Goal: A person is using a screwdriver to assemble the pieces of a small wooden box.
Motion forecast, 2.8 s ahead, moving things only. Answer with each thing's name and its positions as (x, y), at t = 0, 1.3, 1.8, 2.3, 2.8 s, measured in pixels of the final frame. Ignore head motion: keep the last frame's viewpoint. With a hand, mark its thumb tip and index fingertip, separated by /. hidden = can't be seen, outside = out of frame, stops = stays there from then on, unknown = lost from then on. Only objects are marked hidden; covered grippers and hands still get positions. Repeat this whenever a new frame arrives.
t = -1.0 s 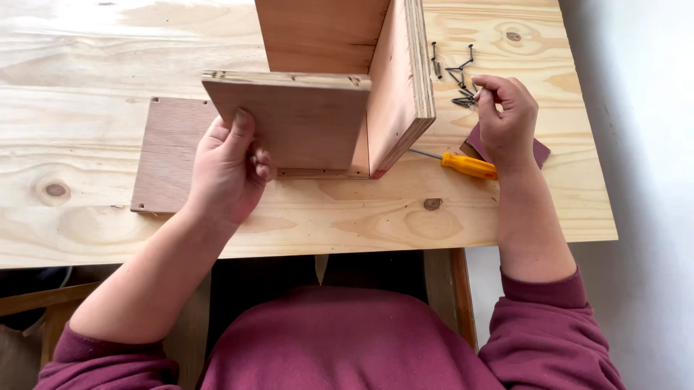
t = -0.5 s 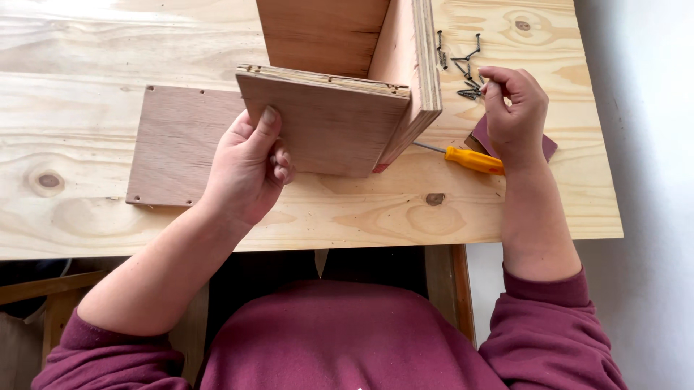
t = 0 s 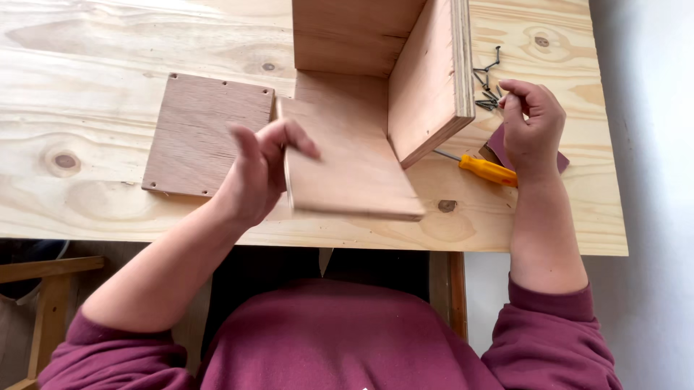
square plywood panel with edge holes: (345, 160) (354, 128) (312, 115) (294, 121) (293, 128)
small black screw: (502, 99) hidden (453, 130) (447, 133) (440, 135)
left hand: (213, 132)/(300, 146) (313, 154)/(314, 130) (298, 145)/(301, 133) (285, 149)/(282, 149) (278, 156)/(274, 155)
right hand: (515, 97)/(501, 87) (475, 132)/(484, 119) (459, 140)/(472, 131) (451, 141)/(460, 133) (443, 141)/(455, 133)

